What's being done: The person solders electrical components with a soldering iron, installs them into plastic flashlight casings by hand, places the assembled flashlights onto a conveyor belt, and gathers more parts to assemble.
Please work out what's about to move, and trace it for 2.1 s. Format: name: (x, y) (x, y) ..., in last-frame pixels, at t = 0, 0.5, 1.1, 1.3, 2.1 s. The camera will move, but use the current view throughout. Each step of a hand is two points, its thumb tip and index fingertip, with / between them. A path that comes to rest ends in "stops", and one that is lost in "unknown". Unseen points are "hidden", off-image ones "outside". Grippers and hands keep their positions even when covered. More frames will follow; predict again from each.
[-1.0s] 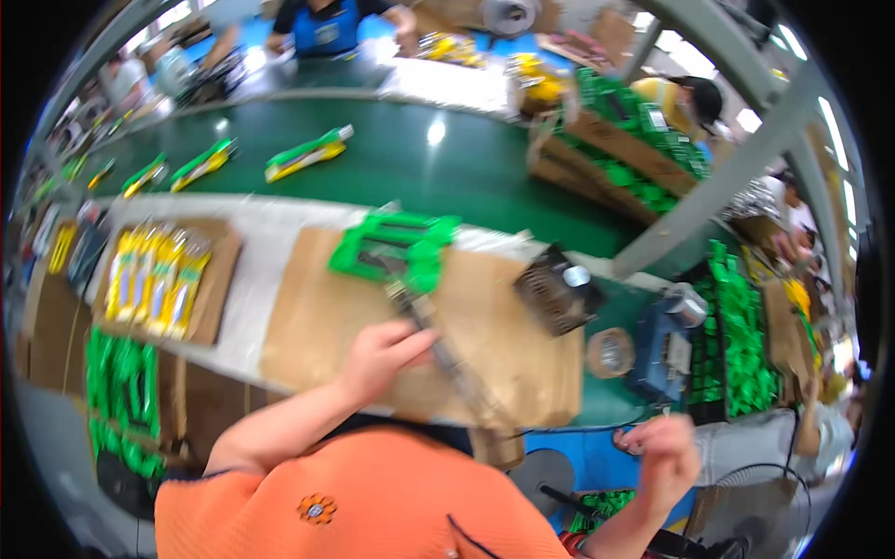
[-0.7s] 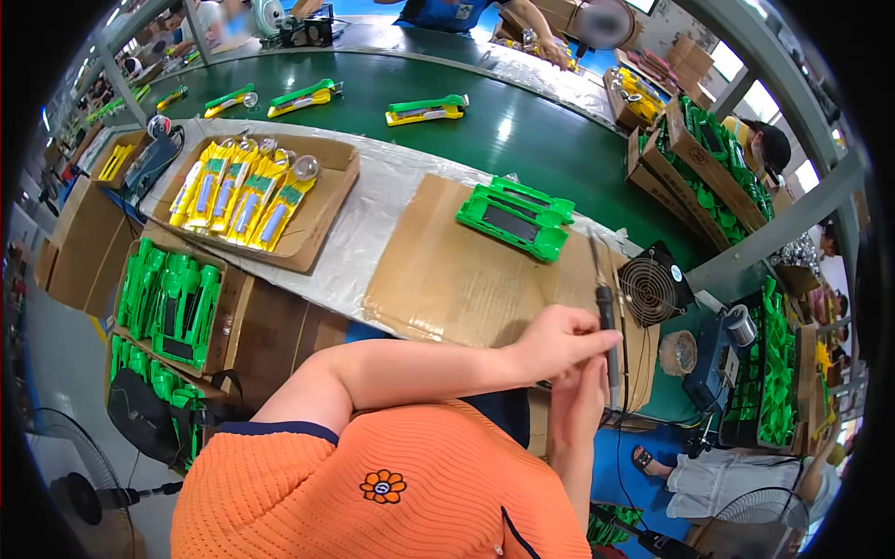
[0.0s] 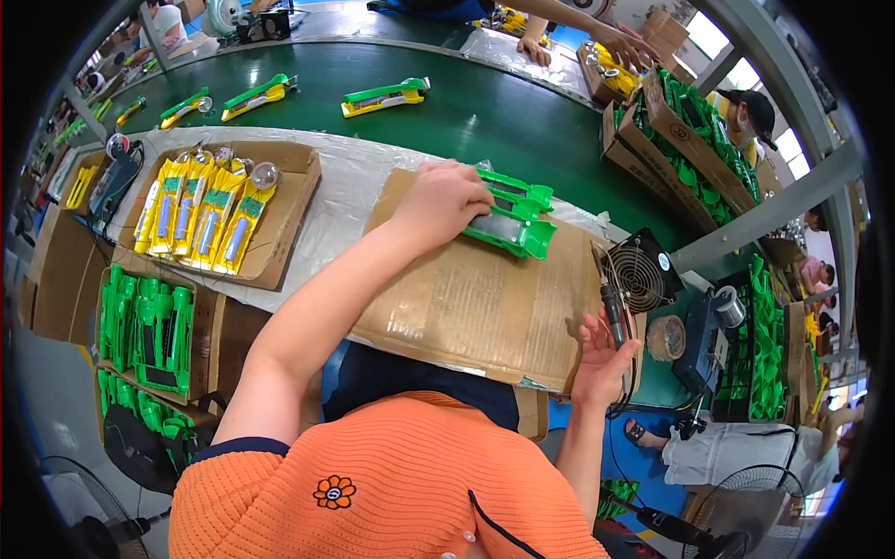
soldering iron: (614, 310) (620, 326) (619, 345) (609, 337) (581, 306)
green flashlight casing with solar panel: (502, 228) (479, 271) stops
yellow flashlight body with battery and reflector: (168, 204) (168, 204) (168, 204) (155, 212) (460, 295)
left hand: (482, 212)/(481, 208) (385, 205)/(381, 201) (179, 218)/(160, 221) (149, 220)/(138, 215) (420, 291)/(440, 269)
right hand: (640, 342)/(618, 309) (623, 334)/(615, 322) (617, 342)/(625, 336) (611, 339)/(620, 326) (585, 301)/(581, 298)

